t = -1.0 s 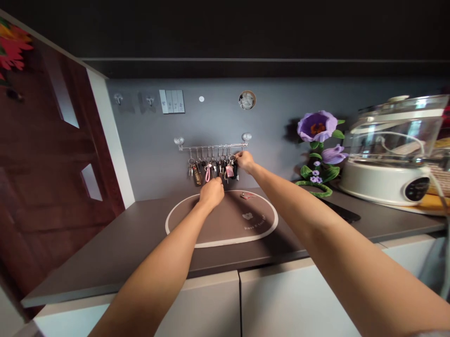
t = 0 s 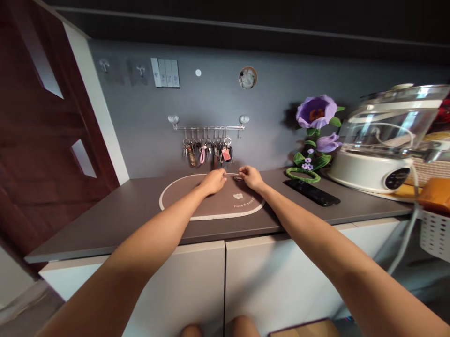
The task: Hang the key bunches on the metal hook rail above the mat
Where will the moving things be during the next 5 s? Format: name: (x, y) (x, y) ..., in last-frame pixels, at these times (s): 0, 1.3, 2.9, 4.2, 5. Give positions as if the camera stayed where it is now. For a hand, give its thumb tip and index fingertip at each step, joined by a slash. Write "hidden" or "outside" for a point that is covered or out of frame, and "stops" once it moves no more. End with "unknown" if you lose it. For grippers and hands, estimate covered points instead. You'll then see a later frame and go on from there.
keys with small red fob: (239, 176) (235, 176) (243, 141) (239, 146) (238, 146)
left hand: (226, 179)/(226, 175) (223, 180)/(224, 179) (224, 177)/(225, 179) (197, 203)/(175, 168) (193, 148)/(184, 142)
right hand: (239, 173)/(238, 171) (235, 175)/(234, 176) (243, 133)/(243, 136) (232, 196)/(241, 161) (240, 142)/(246, 139)

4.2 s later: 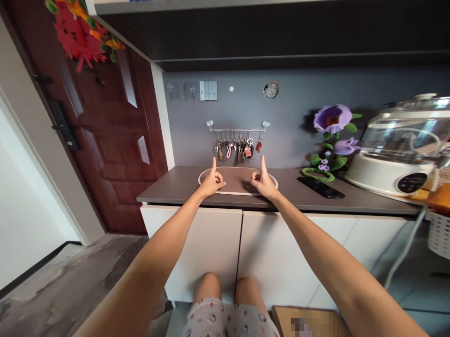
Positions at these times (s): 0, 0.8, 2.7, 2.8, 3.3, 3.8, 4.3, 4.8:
key bunch with tan fob: (219, 152) (221, 151) hidden (221, 161) (216, 172) (215, 172) (215, 172) hidden
key bunch with pink loop: (229, 151) (229, 151) hidden (228, 170) (223, 177) stops
silver and black key bunch: (235, 148) (235, 148) (231, 154) (231, 167) hidden hidden hidden hidden
key bunch with dark brown strap: (240, 154) (240, 154) (238, 155) (236, 166) (232, 175) stops
key bunch with red tag and black fob: (248, 151) (248, 151) (243, 155) (244, 165) (251, 179) (250, 177) stops
keys with small red fob: (259, 146) (259, 147) (248, 150) (248, 157) (249, 171) hidden hidden hidden
left hand: (226, 183)/(212, 159) (223, 147)/(216, 142) unknown
right hand: (251, 181)/(260, 157) (260, 144)/(266, 141) (250, 142)/(243, 145) (250, 150)/(247, 155) (251, 166)/(251, 165) (237, 172)/(235, 174) (233, 156)/(236, 170) (258, 159)/(255, 177)

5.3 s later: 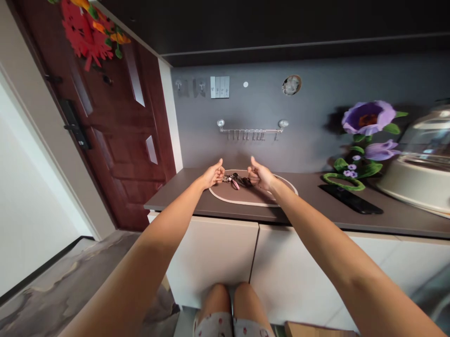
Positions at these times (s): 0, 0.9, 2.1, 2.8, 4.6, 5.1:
key bunch with tan fob: hidden (222, 176) (220, 176) (221, 168) (228, 150) (227, 149)
left hand: (223, 159)/(222, 172) (225, 176)/(224, 173) (221, 171)/(224, 171) (222, 159)/(222, 157) (219, 159)/(220, 163) (220, 160)/(221, 164)
right hand: (252, 158)/(252, 172) (232, 171)/(228, 169) (229, 172)/(227, 171) (224, 166)/(223, 165) (232, 139)/(232, 142) (232, 138)/(230, 139)

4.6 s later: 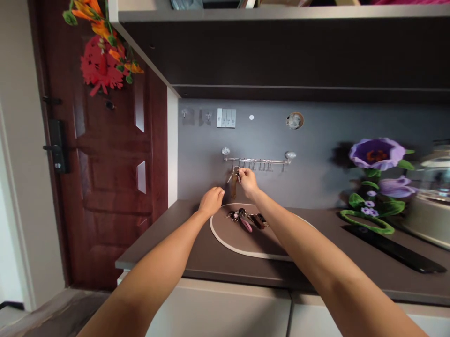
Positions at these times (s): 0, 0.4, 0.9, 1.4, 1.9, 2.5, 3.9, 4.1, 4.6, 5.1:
small black key bunch: hidden hidden hidden hidden hidden (229, 214) (227, 208) (228, 207) (231, 204) (238, 201)
left hand: (222, 191)/(223, 196) (223, 192)/(224, 197) (223, 194)/(224, 198) (225, 197)/(226, 200) (229, 207)/(231, 206) (230, 213)/(233, 214) (224, 201)/(226, 205) (226, 199)/(227, 203) (230, 197)/(231, 202) (231, 197)/(233, 197)

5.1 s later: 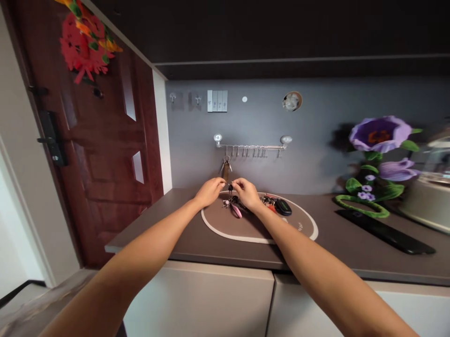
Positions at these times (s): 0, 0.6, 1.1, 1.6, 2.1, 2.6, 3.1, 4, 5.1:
small black key bunch: (231, 187) (234, 164) stops
key bunch with pink loop: (236, 211) (236, 211) (236, 211) (236, 211) (236, 211) (236, 211) (236, 211) (232, 204) (233, 200)
left hand: (223, 184)/(226, 184) (225, 188)/(224, 195) (225, 189)/(225, 195) (225, 188)/(224, 194) (225, 190)/(228, 194) (226, 199)/(230, 198) (228, 203)/(229, 203) (225, 184)/(225, 188) (220, 177)/(222, 182)
right hand: (234, 183)/(232, 185) (238, 159)/(236, 161) unknown

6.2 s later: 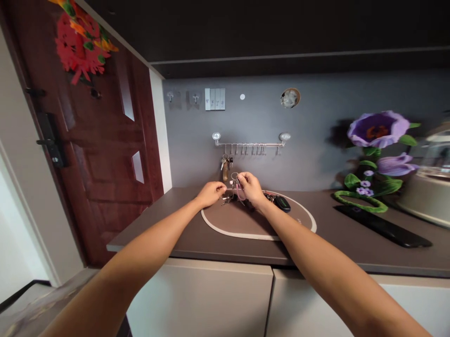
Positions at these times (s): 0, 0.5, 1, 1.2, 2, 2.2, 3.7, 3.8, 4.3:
key bunch with pink loop: (238, 189) (241, 175) (239, 165) (239, 165) (239, 169) stops
left hand: (226, 189)/(227, 193) (226, 189)/(227, 194) (226, 189)/(227, 193) (226, 188)/(227, 194) (225, 189)/(226, 194) (225, 189)/(226, 193) (226, 198)/(227, 200) (226, 198)/(226, 200) (225, 193)/(226, 196)
right hand: (239, 175)/(238, 179) (242, 158)/(242, 164) (241, 151)/(239, 154) (242, 151)/(239, 155) unknown

